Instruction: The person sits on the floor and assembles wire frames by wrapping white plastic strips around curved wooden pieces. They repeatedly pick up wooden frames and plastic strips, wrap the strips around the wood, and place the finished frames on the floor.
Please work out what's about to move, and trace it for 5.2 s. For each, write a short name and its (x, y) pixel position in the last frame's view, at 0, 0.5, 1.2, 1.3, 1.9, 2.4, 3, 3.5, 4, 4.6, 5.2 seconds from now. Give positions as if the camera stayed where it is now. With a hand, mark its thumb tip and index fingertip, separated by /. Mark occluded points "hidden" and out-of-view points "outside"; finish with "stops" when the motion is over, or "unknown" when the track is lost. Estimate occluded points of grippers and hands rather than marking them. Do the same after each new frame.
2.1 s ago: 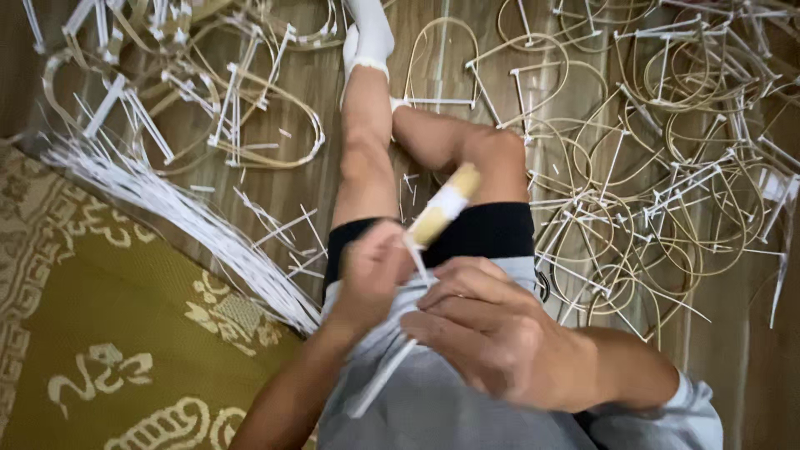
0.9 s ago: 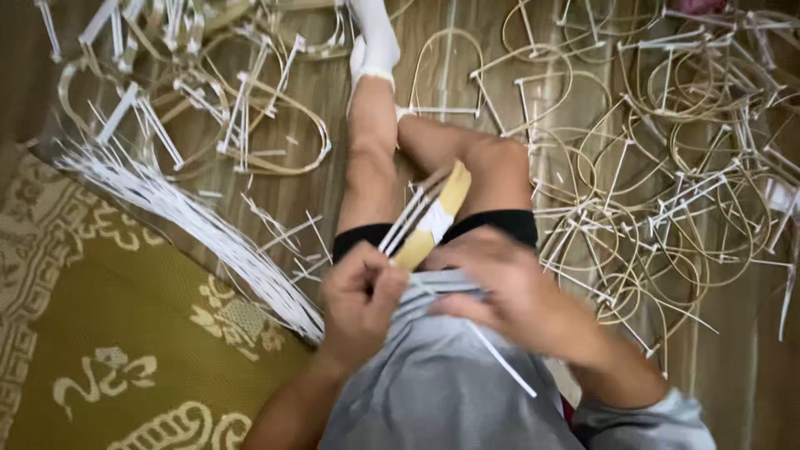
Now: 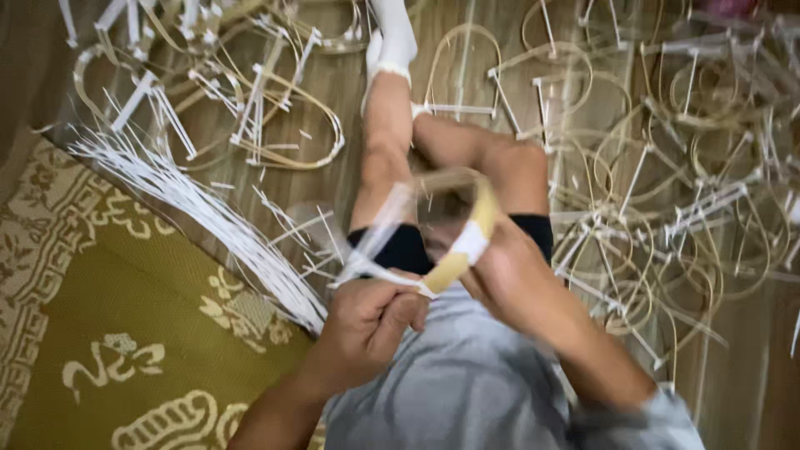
curved wooden frame with white crossbars: (425, 231) (393, 201) (422, 207) (403, 201) (492, 276) (419, 237) (403, 225) (435, 223) (429, 228) (413, 242) (379, 234)
white plastic strip: (369, 266) (427, 266) (427, 271) (426, 260) (437, 284) (370, 271) (364, 263) (393, 220) (371, 347) (342, 336) hidden
left hand: (417, 294)/(422, 307) (421, 269)/(419, 276) (395, 253)/(394, 279) (377, 247)/(379, 272) (440, 324)/(438, 343) (426, 299)/(432, 304) (410, 271)/(409, 254) (416, 272)/(376, 212) (393, 272)/(397, 275) (346, 244)/(358, 267) (291, 229)/(292, 237)
right hand: (429, 264)/(422, 239) (455, 325)/(438, 309) (454, 303)/(445, 296) (473, 291)/(465, 283) (447, 279)/(443, 276) (447, 313)/(441, 273) (440, 299)/(436, 246) (437, 293)/(434, 267) (459, 295)/(464, 273) (523, 201)/(520, 192) (542, 214)/(545, 212)

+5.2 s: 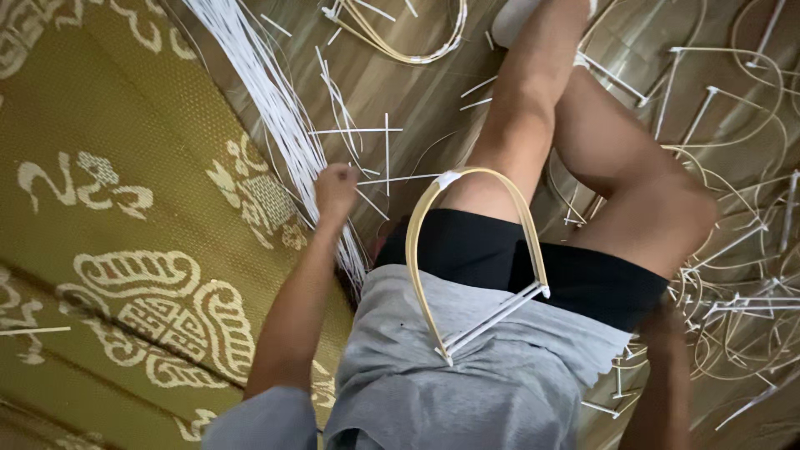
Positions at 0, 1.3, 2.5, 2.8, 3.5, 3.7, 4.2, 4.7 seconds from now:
long white plastic strip: hidden (214, 172) (532, 416) (495, 320) (625, 366) outside (556, 440) (555, 444)
left hand: (351, 160)/(347, 166) (230, 178)/(233, 169) (509, 374)/(531, 368) (317, 239)/(334, 225) (323, 232)/(326, 218) (474, 310)/(485, 300) (524, 379)/(520, 382) (518, 407)/(520, 405)
right hand: (640, 291)/(641, 287) (666, 290)/(675, 281) outside (709, 416)/(710, 397) outside outside outside outside

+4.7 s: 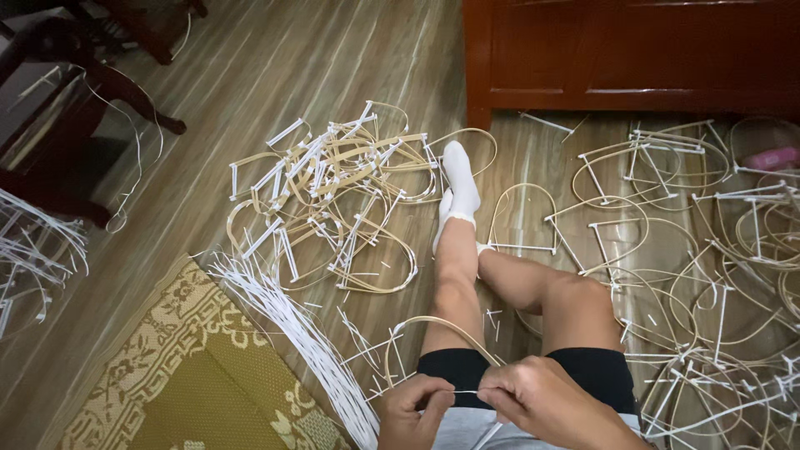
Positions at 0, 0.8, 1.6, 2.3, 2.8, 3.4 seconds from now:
curved wooden frame with white crossbars: (440, 365) (442, 382) (478, 330) (477, 324) (483, 332) (485, 333)
long white plastic strip: (464, 392) (486, 381) (479, 355) (481, 358) (482, 367) (482, 368)
left hand: (447, 392)/(446, 388) (380, 357)/(394, 363) (464, 369)/(470, 376) (460, 351)/(465, 365) (465, 360)/(464, 376) (469, 357)/(466, 376)
right hand: (486, 396)/(491, 399) (505, 383)/(506, 389) (494, 359)/(493, 372) (500, 368)/(502, 381) stops

